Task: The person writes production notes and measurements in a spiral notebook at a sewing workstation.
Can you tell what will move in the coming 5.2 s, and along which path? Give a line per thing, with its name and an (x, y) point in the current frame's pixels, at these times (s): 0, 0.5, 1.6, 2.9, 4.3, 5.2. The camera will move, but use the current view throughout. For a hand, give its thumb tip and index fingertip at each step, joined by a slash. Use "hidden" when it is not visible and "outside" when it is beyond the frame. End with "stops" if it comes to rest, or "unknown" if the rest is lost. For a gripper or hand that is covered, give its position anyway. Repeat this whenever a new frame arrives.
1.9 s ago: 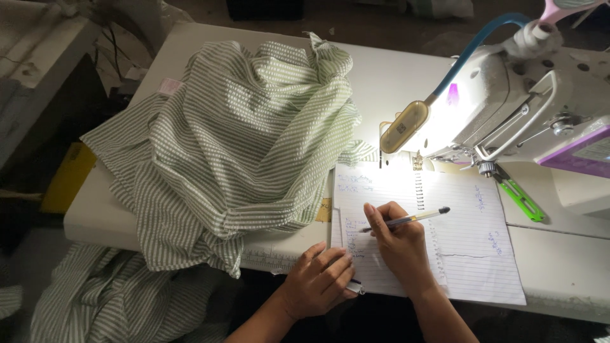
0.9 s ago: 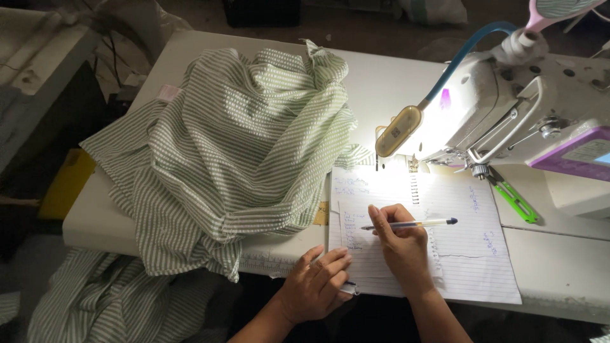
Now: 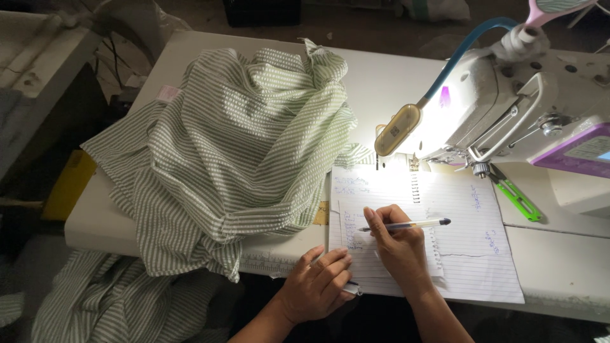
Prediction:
clear ballpoint pen with dark blue end: (405, 226) (404, 226) (407, 226) (403, 226) (407, 226) (422, 232)
right hand: (367, 212)/(373, 230) (366, 213)/(374, 231) (371, 211)/(373, 227) (367, 213)/(371, 232) (370, 212)/(373, 231) (384, 213)/(386, 224)

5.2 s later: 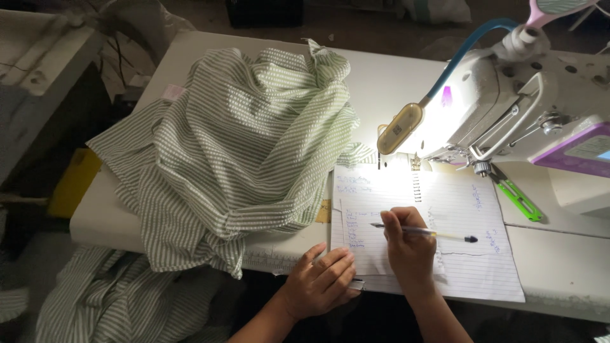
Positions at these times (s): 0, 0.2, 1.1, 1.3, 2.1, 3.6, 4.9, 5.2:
clear ballpoint pen with dark blue end: (424, 232) (420, 255) (422, 239) (420, 231) (409, 231) (398, 239) (414, 235) (411, 237)
right hand: (385, 214)/(388, 225) (379, 232)/(385, 232) (384, 220)/(384, 220) (376, 215)/(387, 228) (369, 218)/(380, 235) (362, 226)/(367, 239) (381, 215)/(380, 229) (377, 218)/(379, 230)

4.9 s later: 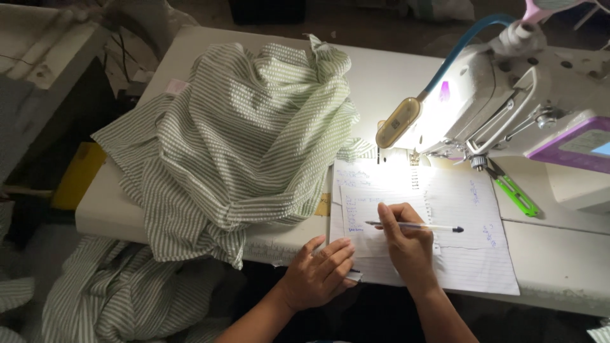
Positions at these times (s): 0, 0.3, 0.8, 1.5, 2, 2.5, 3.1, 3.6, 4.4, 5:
right hand: (381, 206)/(380, 220) (377, 209)/(379, 221) (376, 209)/(377, 223) (383, 205)/(383, 204) (383, 208)/(375, 210) (379, 209)/(374, 226) (378, 208)/(373, 225) (376, 210)/(371, 226) (390, 208)/(386, 201) (389, 205)/(382, 198)

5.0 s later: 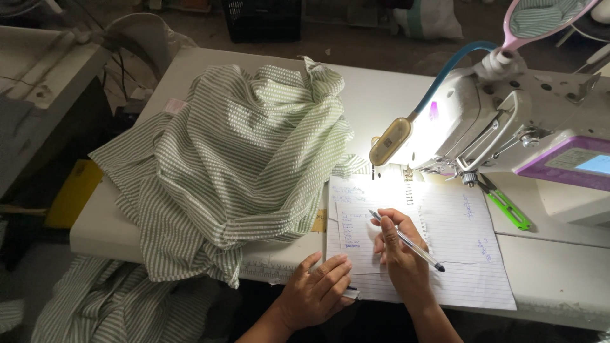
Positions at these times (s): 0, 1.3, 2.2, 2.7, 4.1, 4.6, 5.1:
clear ballpoint pen with dark blue end: (406, 240) (403, 239) (401, 239) (387, 238) (419, 211) stops
loose lined sheet of paper: (383, 238) (383, 238) (383, 238) (372, 239) stops
right hand: (384, 220)/(377, 213) (379, 220)/(375, 215) (375, 221)/(374, 214) (364, 221)/(361, 216) (384, 198)/(392, 218) stops

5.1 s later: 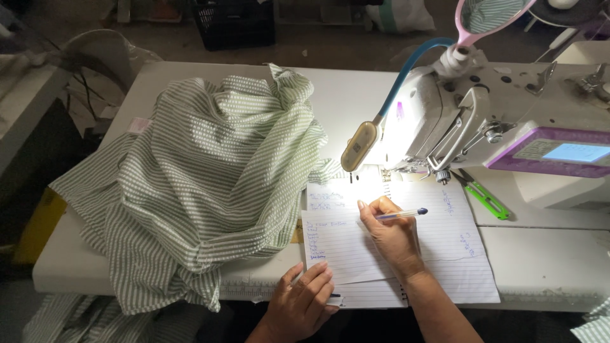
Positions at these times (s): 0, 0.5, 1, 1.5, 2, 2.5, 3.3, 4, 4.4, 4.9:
clear ballpoint pen with dark blue end: (393, 215) (392, 216) (396, 217) (393, 216) (399, 221) (395, 216) (395, 216) (398, 216) (413, 212) (408, 216)
right hand: (360, 205)/(373, 225) (361, 204)/(373, 224) (365, 203)/(373, 224) (365, 204)/(375, 226) (370, 204)/(375, 224) (367, 203)/(377, 225) (367, 203)/(376, 225) (370, 202)/(379, 223) (379, 200)/(382, 214) (373, 201)/(380, 220)

